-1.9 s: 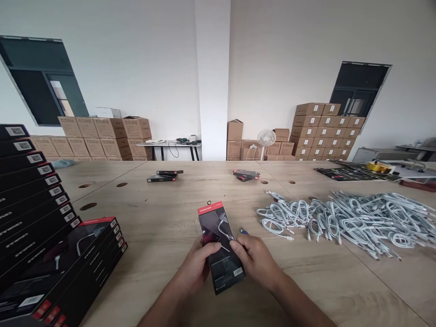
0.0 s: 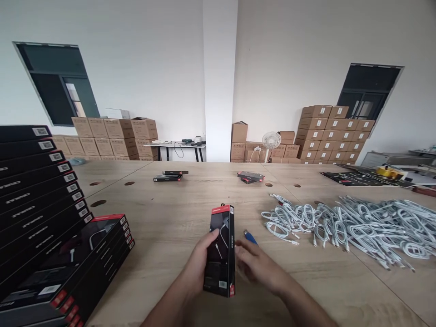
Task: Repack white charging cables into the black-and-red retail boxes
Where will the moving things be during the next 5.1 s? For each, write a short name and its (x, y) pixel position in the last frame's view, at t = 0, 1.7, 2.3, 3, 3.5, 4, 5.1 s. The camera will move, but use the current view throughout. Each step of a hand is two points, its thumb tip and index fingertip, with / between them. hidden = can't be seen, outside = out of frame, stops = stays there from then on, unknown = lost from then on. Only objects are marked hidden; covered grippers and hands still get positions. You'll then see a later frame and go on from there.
black-and-red retail box: (221, 251) (217, 235) (195, 249) (204, 249) (203, 248) (203, 250) (197, 250)
left hand: (221, 229)/(224, 242) (235, 247)/(224, 214) (223, 256)/(231, 235) (232, 269)/(243, 245) (233, 263)/(236, 236) (230, 268)/(242, 248) (221, 250)/(229, 231)
right hand: (233, 244)/(233, 252) (429, 300)/(414, 286) (226, 248)/(218, 240) (234, 257)/(227, 246) (233, 259)/(224, 251) (233, 259)/(225, 253) (235, 249)/(229, 240)

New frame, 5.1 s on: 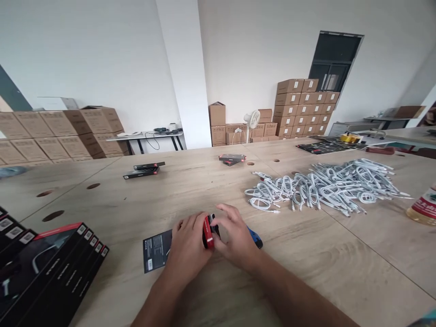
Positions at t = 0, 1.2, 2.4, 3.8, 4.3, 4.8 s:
black-and-red retail box: (178, 243) (171, 255) (162, 267) (171, 242) (182, 242) (191, 238)
left hand: (205, 237)/(211, 217) (201, 246)/(208, 219) (205, 233)/(208, 236) (203, 236)/(191, 199) (208, 245)/(193, 200) (211, 247)/(215, 214)
right hand: (218, 234)/(211, 226) (227, 223)/(222, 224) (213, 227)/(216, 228) (216, 224)/(210, 224) (221, 225)/(210, 214) (219, 221)/(215, 219)

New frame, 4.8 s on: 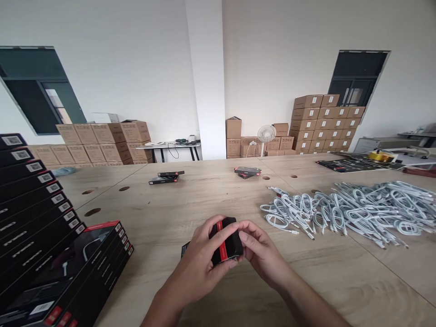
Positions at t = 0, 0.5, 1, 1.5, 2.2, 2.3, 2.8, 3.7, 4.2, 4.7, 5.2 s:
black-and-red retail box: (215, 245) (224, 246) (217, 246) (232, 251) (232, 256) (232, 256) (231, 257) (231, 256) (236, 257) (212, 231) (71, 260)
left hand: (230, 258)/(235, 225) (235, 254)/(231, 237) (213, 231)/(203, 217) (219, 230)/(222, 228) (219, 240)/(228, 238) (218, 242)/(228, 240) (216, 241)/(225, 242) (218, 247)/(223, 242) (220, 237)/(227, 236) (216, 244)/(205, 206) (78, 263)/(85, 233)
right hand: (241, 233)/(236, 231) (247, 227)/(246, 233) (231, 254)/(236, 222) (247, 241)/(241, 227) (248, 238)/(242, 235) (248, 238)/(242, 237) (249, 241)/(242, 241) (247, 251)/(239, 244) (252, 243)/(243, 242) (246, 231)/(242, 224) (250, 235)/(244, 234)

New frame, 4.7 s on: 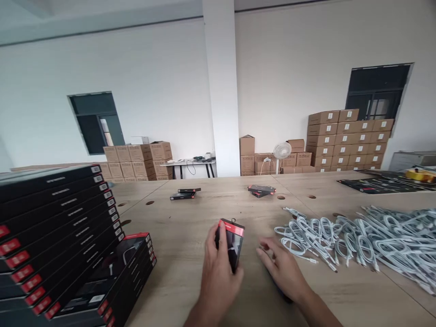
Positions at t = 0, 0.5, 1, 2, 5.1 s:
black-and-red retail box: (230, 245) (121, 257) (123, 254) (118, 252) (118, 252)
black-and-red retail box: (262, 189) (262, 189) (262, 189) (262, 189) (249, 201)
black-and-red retail box: (260, 194) (260, 194) (260, 194) (260, 194) (242, 200)
left hand: (233, 259)/(224, 221) (126, 259)/(130, 236) (136, 250)/(143, 223) (227, 247)/(222, 231) unknown
right hand: (262, 249)/(258, 242) (267, 255)/(261, 254) (268, 254)/(261, 254) (268, 252)/(260, 253) (246, 199)/(256, 205)

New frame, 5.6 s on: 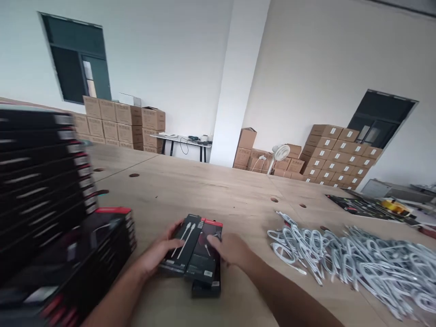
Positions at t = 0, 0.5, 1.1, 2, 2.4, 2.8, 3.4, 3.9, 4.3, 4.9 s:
blue utility knife: (260, 278) (260, 278) (260, 278) (273, 278) (266, 248) (270, 251) (249, 264) (239, 273) (238, 274) (242, 264)
small stack of black retail boxes: (180, 244) (183, 253) (181, 236) stops
black-and-red retail box: (205, 249) (206, 265) (206, 244) (227, 257) (215, 241) (225, 250) (228, 248) (217, 244) (218, 244) (225, 250)
black-and-red retail box: (206, 282) (212, 249) stops
left hand: (182, 233)/(184, 217) (186, 316)/(192, 259) (221, 247)/(209, 220) (216, 242)/(234, 234) (215, 245)/(226, 235) (224, 252)/(215, 229) (220, 241)/(235, 241) (206, 234)/(227, 237) (207, 235)/(227, 239) (213, 238)/(232, 243)
right hand: (212, 233)/(220, 251) (268, 323)/(266, 285) (274, 320)/(264, 284) (285, 303)/(275, 283) (272, 261)/(267, 257) (264, 249)/(259, 247) (244, 276)/(245, 271) (240, 285)/(237, 273) (239, 285)/(236, 272) (241, 276)/(239, 267)

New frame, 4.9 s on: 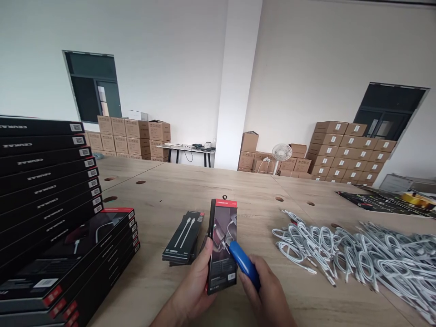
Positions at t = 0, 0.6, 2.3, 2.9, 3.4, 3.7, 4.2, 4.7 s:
blue utility knife: (243, 262) (273, 245) (273, 248) (262, 263) (275, 280) (265, 255) stops
black-and-red retail box: (223, 245) (238, 263) hidden (233, 273) (230, 259) (243, 269) (274, 306) (237, 265)
clear plastic wrap: hidden hidden hidden hidden hidden (236, 300) (300, 249) (264, 291)
left hand: (211, 234)/(231, 240) (230, 243)/(250, 264) unknown
right hand: (241, 274)/(240, 265) (270, 253)/(272, 246) (267, 241)/(269, 252) (257, 253)/(260, 265) (261, 256)/(269, 268) (250, 264)/(253, 285) (304, 230)/(305, 249) (260, 254)/(258, 271)

